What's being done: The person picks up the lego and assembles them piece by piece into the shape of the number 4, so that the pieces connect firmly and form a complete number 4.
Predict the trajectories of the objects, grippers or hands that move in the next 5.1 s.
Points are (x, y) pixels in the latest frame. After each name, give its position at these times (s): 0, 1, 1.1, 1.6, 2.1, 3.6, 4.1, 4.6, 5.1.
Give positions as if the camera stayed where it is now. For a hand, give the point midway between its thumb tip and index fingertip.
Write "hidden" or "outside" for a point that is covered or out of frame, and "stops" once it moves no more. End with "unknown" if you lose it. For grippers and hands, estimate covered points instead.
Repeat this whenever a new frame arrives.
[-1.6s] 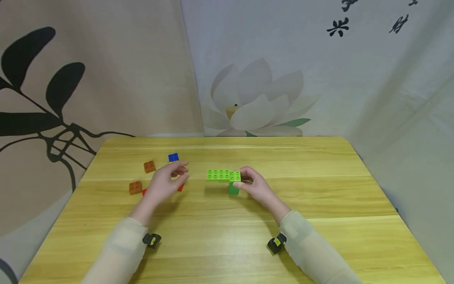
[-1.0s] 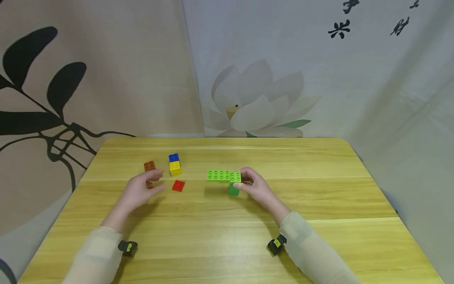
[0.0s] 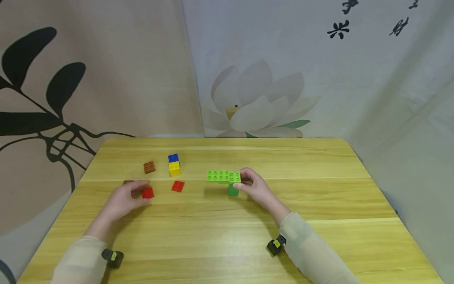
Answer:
flat red square lego plate: (148, 193) (148, 196) (149, 196) (151, 196) (163, 191) (210, 184) (215, 184) stops
left hand: (147, 190) (149, 196) (150, 196) (152, 195) (164, 190) (210, 180) (211, 177) stops

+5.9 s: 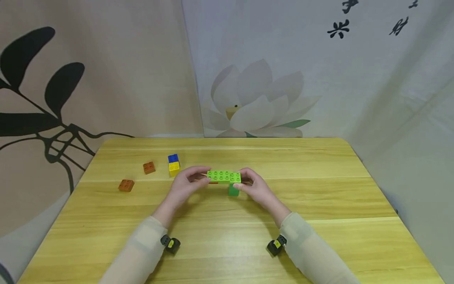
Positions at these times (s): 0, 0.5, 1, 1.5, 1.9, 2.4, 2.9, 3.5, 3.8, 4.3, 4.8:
flat red square lego plate: (177, 187) (177, 187) (177, 187) (177, 187) (177, 187) (178, 188) (178, 189) (177, 189) (179, 185) (193, 174) (215, 171)
left hand: (206, 174) (185, 176) (175, 178) (174, 183) (175, 185) (176, 188) (176, 189) (175, 188) (176, 185) (190, 174) (212, 171)

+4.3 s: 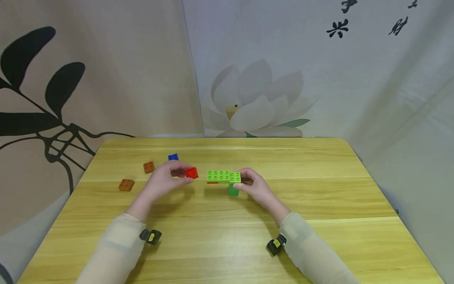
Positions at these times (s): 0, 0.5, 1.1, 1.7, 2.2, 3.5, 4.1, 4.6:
flat red square lego plate: (192, 173) (214, 170) (234, 170) (236, 173) stops
left hand: (189, 174) (211, 170) (230, 170) (233, 174) stops

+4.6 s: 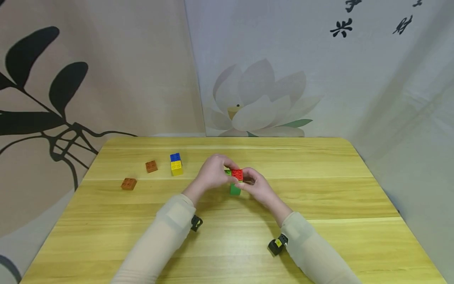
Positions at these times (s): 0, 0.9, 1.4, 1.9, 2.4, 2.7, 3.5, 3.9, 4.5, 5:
left hand: (234, 176) (234, 177) (234, 177) (235, 178) (231, 168) (221, 165) (184, 158) (171, 157) (172, 165) (173, 167)

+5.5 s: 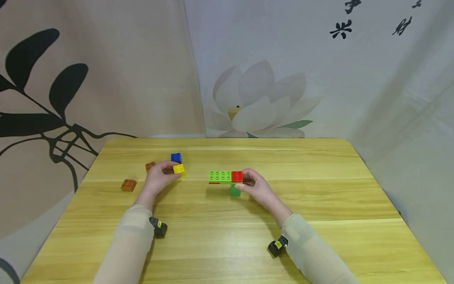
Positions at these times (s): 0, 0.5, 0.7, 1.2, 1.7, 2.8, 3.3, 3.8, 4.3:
yellow lego brick: (179, 170) (184, 168) (189, 164) (201, 158) (220, 160) (238, 168) stops
left hand: (175, 170) (180, 166) (184, 162) (197, 156) (217, 158) (235, 167) stops

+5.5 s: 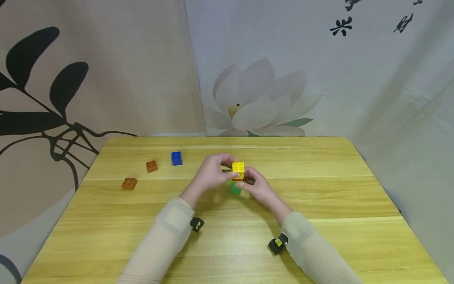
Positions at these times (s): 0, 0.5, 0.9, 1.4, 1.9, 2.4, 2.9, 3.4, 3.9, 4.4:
left hand: (235, 170) (234, 170) (235, 169) (229, 167) (209, 163) (189, 158) (175, 155) (173, 155) (176, 156) (175, 159)

